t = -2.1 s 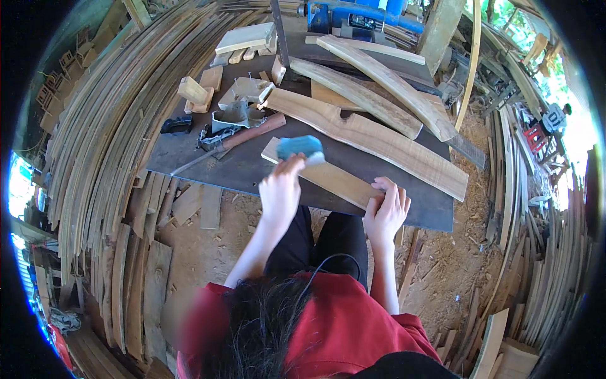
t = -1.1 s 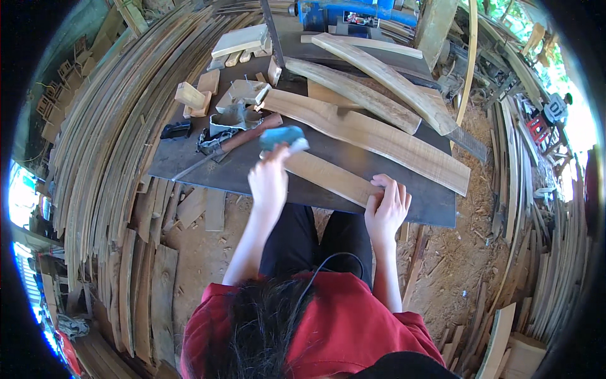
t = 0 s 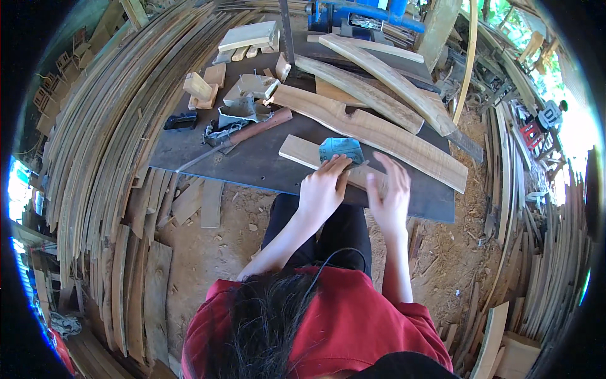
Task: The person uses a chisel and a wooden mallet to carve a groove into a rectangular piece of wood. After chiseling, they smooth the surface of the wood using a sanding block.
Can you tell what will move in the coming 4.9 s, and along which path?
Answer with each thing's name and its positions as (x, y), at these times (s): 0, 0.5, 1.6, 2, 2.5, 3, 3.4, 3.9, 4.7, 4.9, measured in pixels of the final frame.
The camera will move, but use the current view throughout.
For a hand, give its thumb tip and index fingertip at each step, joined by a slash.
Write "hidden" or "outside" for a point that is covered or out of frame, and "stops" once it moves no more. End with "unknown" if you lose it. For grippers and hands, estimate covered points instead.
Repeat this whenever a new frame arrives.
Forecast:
blue sandpaper piece: (341, 150) (342, 152) (382, 168) (410, 171) (383, 163) (367, 165) (351, 166) (361, 167) (392, 165) (390, 166)
short wooden slat: (343, 167) (346, 172) (347, 177) stops
left hand: (345, 171)/(348, 160) (315, 167)/(309, 137) (321, 194)/(309, 163) stops
right hand: (371, 175)/(379, 154) (326, 175)/(329, 155) (369, 183)/(369, 173) (404, 183)/(401, 173) (391, 178)/(388, 168) (359, 183)/(356, 173) (338, 186)/(336, 173) (352, 185)/(349, 174) (395, 182)/(393, 173) (384, 183)/(383, 174)

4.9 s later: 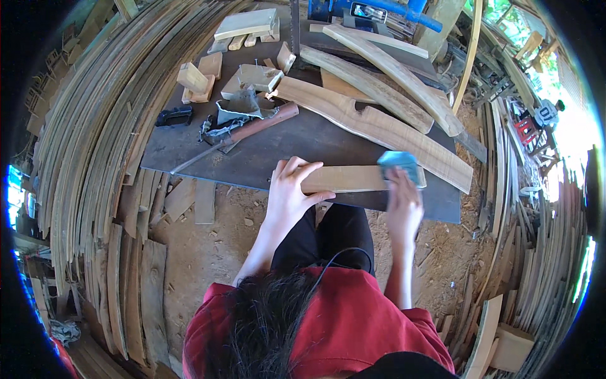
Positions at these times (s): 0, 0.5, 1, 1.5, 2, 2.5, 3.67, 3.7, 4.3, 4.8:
blue sandpaper piece: (399, 166) (398, 165) (414, 166) (407, 165) (390, 161) (390, 163) (430, 170) (437, 171) (365, 174) hidden
short wooden slat: (355, 178) (354, 177) (355, 178) (355, 178) (354, 177) (352, 177) (353, 177) (355, 177) (350, 184) (389, 62)
left hand: (330, 196)/(321, 164) (331, 197)/(318, 166) (331, 197)/(319, 165) (330, 196)/(320, 166) (330, 196)/(318, 165) (328, 195)/(317, 166) (329, 192)/(318, 165) (329, 192)/(319, 164) (334, 204)/(323, 172) (316, 157)/(317, 145)
right hand: (393, 183)/(392, 173) (396, 181)/(393, 171) (413, 180)/(412, 170) (407, 180)/(404, 170) (392, 179)/(387, 170) (395, 181)/(389, 171) (433, 185)/(428, 176) (443, 185)/(438, 177) (360, 200)/(363, 166) (391, 79)/(410, 60)

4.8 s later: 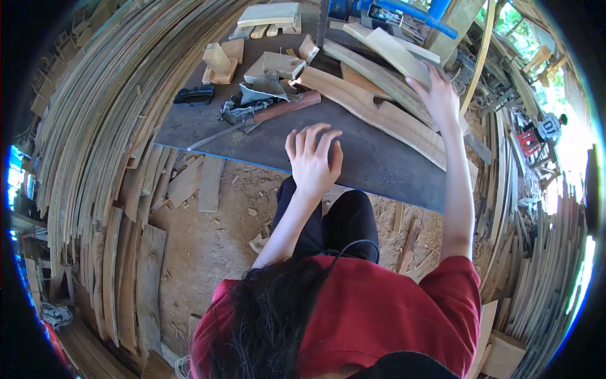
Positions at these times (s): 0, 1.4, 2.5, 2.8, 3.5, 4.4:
short wooden slat: (407, 63) (405, 79) stops
long, slightly curved wooden plank: (417, 76) (443, 78) (356, 165) (358, 164) (366, 171) (361, 168)
worn gray sandpaper sheet: (259, 95) (259, 95) (259, 95) (262, 82) (327, 115) (359, 171)
left hand: (335, 144)/(337, 133) (332, 145)/(335, 143) (253, 91)/(242, 75) (268, 87)/(257, 72) (319, 117)/(321, 95) (385, 184)/(398, 164)
right hand: (408, 79)/(426, 63) (451, 100)/(465, 87) (408, 199)/(414, 169) (402, 195)/(413, 165) (401, 199)/(414, 169) (403, 198)/(431, 155)

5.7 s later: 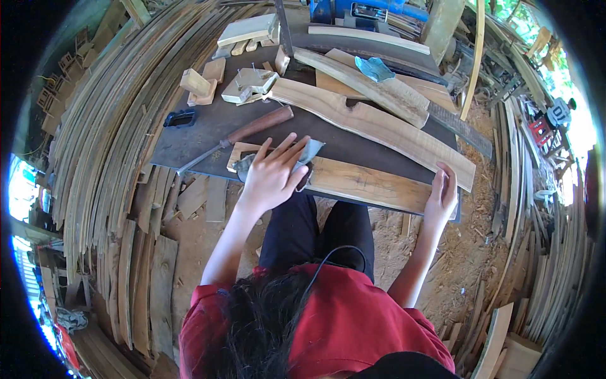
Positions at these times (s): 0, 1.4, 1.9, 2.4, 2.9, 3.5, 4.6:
worn gray sandpaper sheet: (277, 164) (318, 172) (361, 182) (265, 159) (327, 170) (377, 184) (248, 164)
left hand: (307, 169)/(307, 145) (341, 193)/(363, 171) (389, 211)/(409, 192) (289, 165)/(304, 143) (354, 178)/(367, 157) (408, 189)/(413, 166) (269, 150)/(259, 129)
right hand: (441, 171)/(439, 163) (441, 171)/(438, 166) (436, 169)/(434, 163) (431, 170)/(429, 164) (434, 170)/(432, 166) (432, 168)/(430, 162) (427, 165)/(425, 162)

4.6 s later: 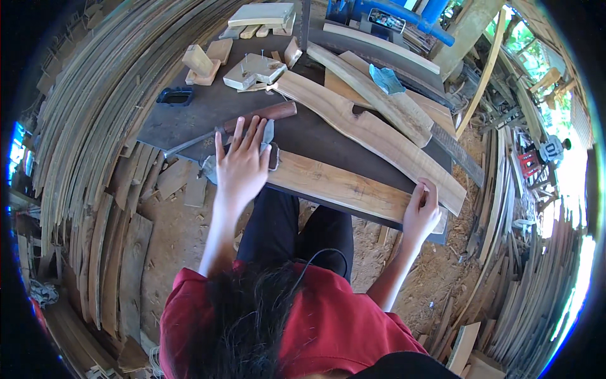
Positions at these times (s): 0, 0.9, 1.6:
worn gray sandpaper sheet: (241, 155) (283, 166) (299, 169)
left hand: (266, 145)/(259, 120) (317, 158)/(315, 131) (334, 171)/(337, 143)

